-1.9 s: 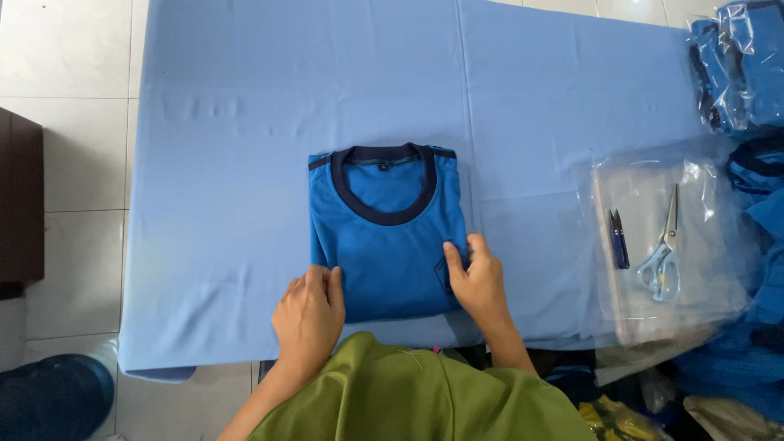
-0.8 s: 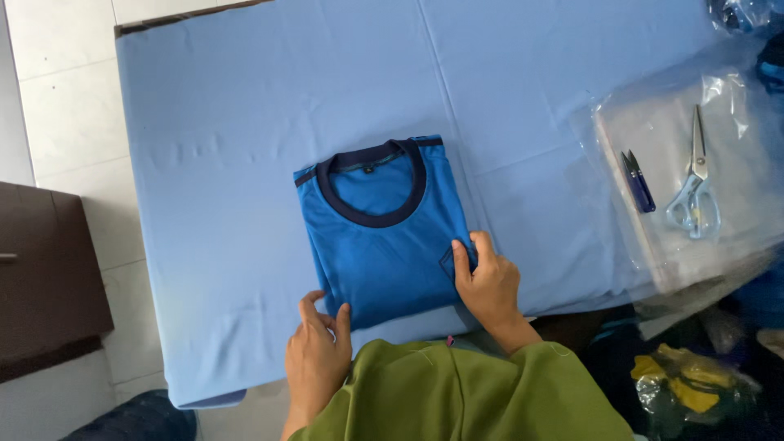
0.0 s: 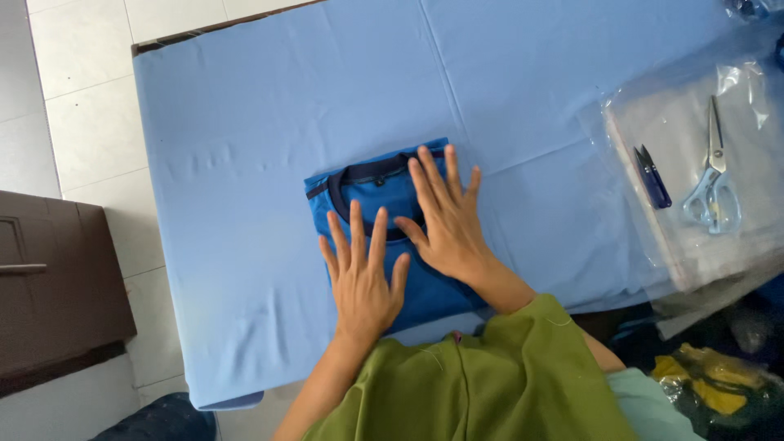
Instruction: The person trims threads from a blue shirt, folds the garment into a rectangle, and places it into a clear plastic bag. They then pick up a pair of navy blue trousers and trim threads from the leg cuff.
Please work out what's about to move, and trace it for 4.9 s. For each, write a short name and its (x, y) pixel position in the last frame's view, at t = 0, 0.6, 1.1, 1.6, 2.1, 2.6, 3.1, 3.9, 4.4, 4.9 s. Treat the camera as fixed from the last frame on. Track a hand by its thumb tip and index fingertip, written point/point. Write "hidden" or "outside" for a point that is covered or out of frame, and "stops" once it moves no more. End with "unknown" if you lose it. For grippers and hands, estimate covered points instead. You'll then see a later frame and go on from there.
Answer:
folded blue shirt with navy collar: (394, 239) (394, 239) (392, 249) (581, 29) outside outside (629, 28) stops
left hand: (408, 260)/(383, 218) (390, 225)/(360, 183) (349, 233)/(336, 247) (519, 18)/(504, 21) (452, 114)/(446, 77) (322, 212)/(297, 200) (326, 227)/(307, 202) (321, 232)/(303, 205) (336, 238)/(335, 220) (402, 320)/(398, 256)
right hand: (395, 222)/(411, 168) (385, 206)/(386, 158) (435, 223)/(454, 219) outside outside (562, 53)/(576, 16) outside unknown

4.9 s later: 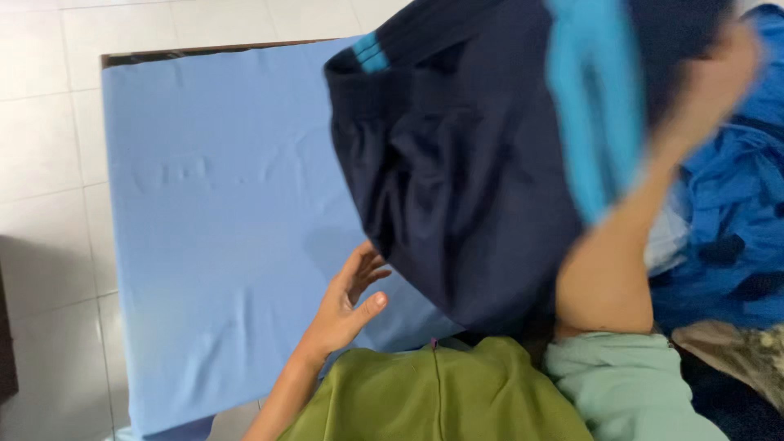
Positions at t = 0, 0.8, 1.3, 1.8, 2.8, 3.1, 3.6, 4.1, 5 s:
navy trousers with turquoise stripes: (502, 147) (394, 212) (373, 219) (407, 143) (359, 176) (360, 177) (353, 180) (345, 185) (352, 192)
left hand: (390, 301)/(383, 248) (244, 185)/(255, 167) (280, 220)/(274, 214) unknown
right hand: outside (536, 216)/(531, 230) (482, 274)/(490, 239) (600, 62)/(581, 61) (438, 265)/(431, 266) (442, 255)/(438, 261) (462, 249)/(457, 260) (475, 253)/(481, 246) (447, 266)/(435, 259)

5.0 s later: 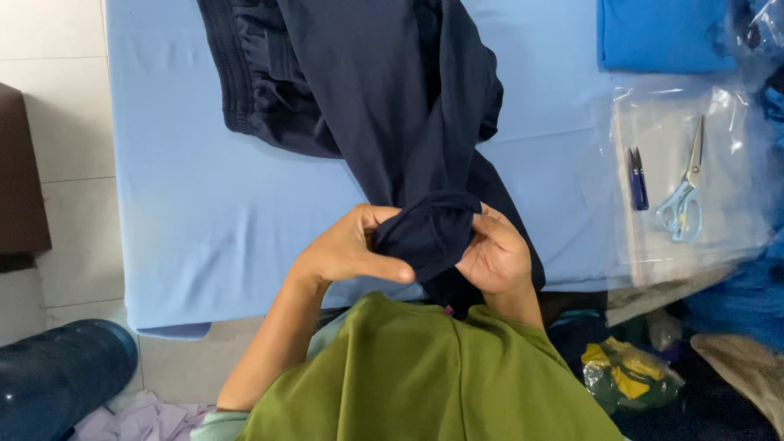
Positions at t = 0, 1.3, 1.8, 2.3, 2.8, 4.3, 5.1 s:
left hand: (415, 267)/(429, 235) (417, 266)/(425, 242) (429, 212)/(433, 193) (408, 216)/(435, 199) (376, 191)/(410, 144) (390, 178)/(400, 202) (369, 164)/(398, 179)
right hand: (474, 225)/(462, 215) (454, 208)/(444, 215) (479, 215)/(491, 210) (510, 199)/(494, 193) (509, 192)/(484, 194) (449, 181)/(454, 181) (591, 289)/(593, 315)

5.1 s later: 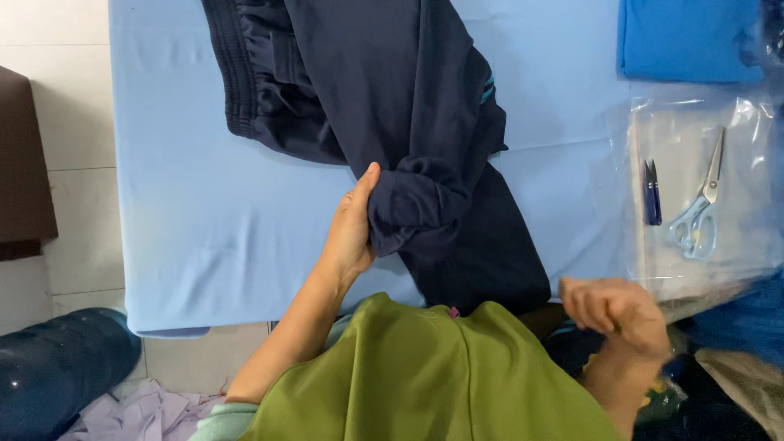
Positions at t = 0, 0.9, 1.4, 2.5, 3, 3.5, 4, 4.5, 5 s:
navy trousers with turquoise stripes: (382, 123) (392, 131) (387, 133) (420, 78) (403, 81) (399, 91) (396, 82) (397, 97) (399, 112)
left hand: (377, 173)/(407, 188) (393, 259)/(394, 263) (386, 266)/(394, 279) (328, 122)/(337, 108) (388, 266)/(383, 233) (399, 260)/(387, 226) (403, 244)/(411, 248) (363, 213)/(376, 233) (346, 243)/(386, 226)
right hand: (603, 313)/(604, 338) (478, 247)/(469, 255) (444, 276)/(442, 273) (488, 277)/(470, 274) (406, 233)/(409, 231) (462, 220)/(452, 181) (432, 243)/(469, 202) (448, 239)/(444, 236) (452, 220)/(426, 212)

